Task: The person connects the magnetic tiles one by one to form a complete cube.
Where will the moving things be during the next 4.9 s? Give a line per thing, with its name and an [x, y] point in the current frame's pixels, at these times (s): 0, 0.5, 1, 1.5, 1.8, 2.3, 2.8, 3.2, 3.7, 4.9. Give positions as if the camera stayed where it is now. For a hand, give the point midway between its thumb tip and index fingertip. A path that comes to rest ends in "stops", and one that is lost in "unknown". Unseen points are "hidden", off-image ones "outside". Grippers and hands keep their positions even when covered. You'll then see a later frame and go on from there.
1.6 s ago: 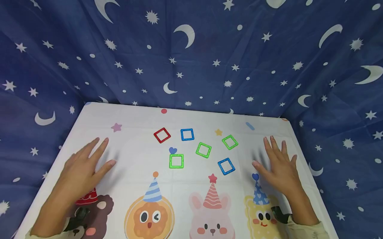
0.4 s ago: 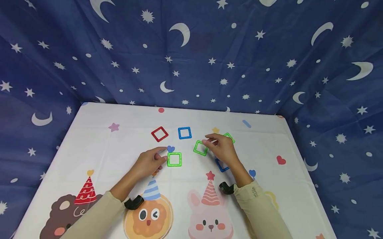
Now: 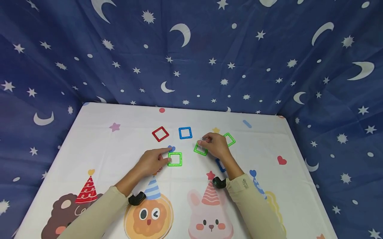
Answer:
green square magnetic tile: [201, 148] [201, 148] [200, 150] [198, 148] [197, 152] [195, 152] [191, 154] [189, 156] [186, 156] [184, 156]
right hand: [200, 141] [201, 143] [202, 147] [202, 147] [200, 150] [196, 154] [192, 157] [189, 158] [186, 159] [183, 158]

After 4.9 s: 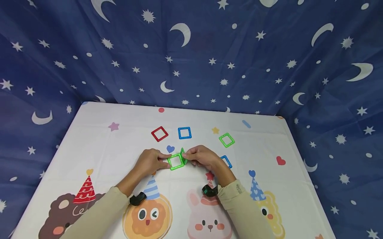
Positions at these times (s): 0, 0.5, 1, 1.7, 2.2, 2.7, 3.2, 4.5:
green square magnetic tile: [176, 161] [176, 162] [176, 161] [179, 162] [179, 164] [182, 164] [183, 164] [186, 164]
left hand: [170, 160] [170, 160] [171, 162] [172, 163] [176, 149] [177, 152] [178, 153] [178, 156]
right hand: [183, 158] [183, 159] [184, 159] [183, 152] [184, 152] [184, 151] [203, 148] [227, 162]

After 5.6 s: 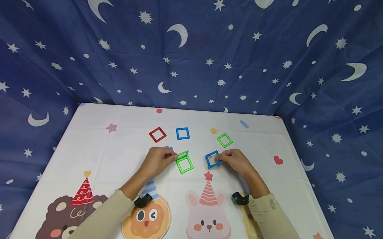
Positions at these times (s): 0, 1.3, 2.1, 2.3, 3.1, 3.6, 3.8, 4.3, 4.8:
green square magnetic tile: [182, 156] [184, 156] [184, 156] [184, 156] [184, 156] [184, 156] [184, 156] [182, 159] [176, 162]
blue square magnetic tile: [214, 159] [204, 159] [196, 158] [193, 157] [192, 157] [192, 157] [192, 157] [190, 155] [184, 156]
right hand: [217, 159] [205, 159] [198, 158] [196, 158] [193, 157] [193, 157] [194, 158] [193, 156] [185, 156]

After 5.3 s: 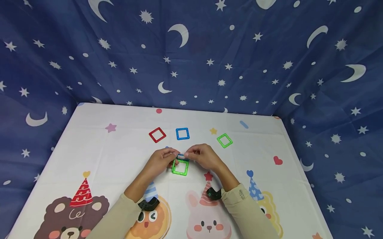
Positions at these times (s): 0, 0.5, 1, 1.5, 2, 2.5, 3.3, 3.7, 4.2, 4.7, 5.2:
green square magnetic tile: [224, 141] [224, 141] [224, 141] [225, 141] [221, 142] [217, 145] [198, 158] [195, 160] [191, 161] [190, 162] [190, 159]
right hand: [184, 155] [204, 144] [224, 136] [229, 139] [227, 142] [219, 145] [198, 161] [194, 164] [189, 165] [188, 165] [192, 164]

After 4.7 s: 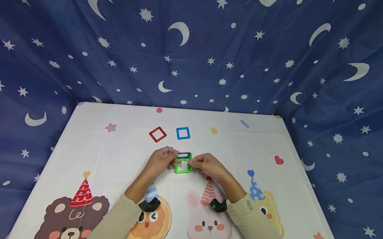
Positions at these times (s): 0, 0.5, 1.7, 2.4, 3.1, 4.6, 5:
green square magnetic tile: [176, 164] [178, 166] [185, 171] stops
blue square magnetic tile: [183, 155] [182, 156] [178, 163] stops
green square magnetic tile: [191, 162] [191, 159] [184, 156] stops
blue square magnetic tile: [183, 133] [183, 133] [183, 133] [183, 133] [183, 133] [195, 142] [200, 153]
left hand: [178, 153] [177, 156] [180, 161] stops
right hand: [188, 165] [193, 163] [188, 153] [189, 154] [191, 141] [197, 144] [203, 156]

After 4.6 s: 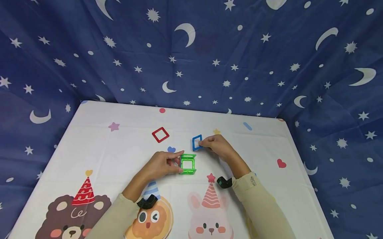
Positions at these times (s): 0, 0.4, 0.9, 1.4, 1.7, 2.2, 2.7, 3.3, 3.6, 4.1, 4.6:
blue square magnetic tile: [197, 143] [203, 155] [201, 162] [198, 163] stops
right hand: [199, 145] [206, 157] [203, 166] [199, 167] [197, 166] stops

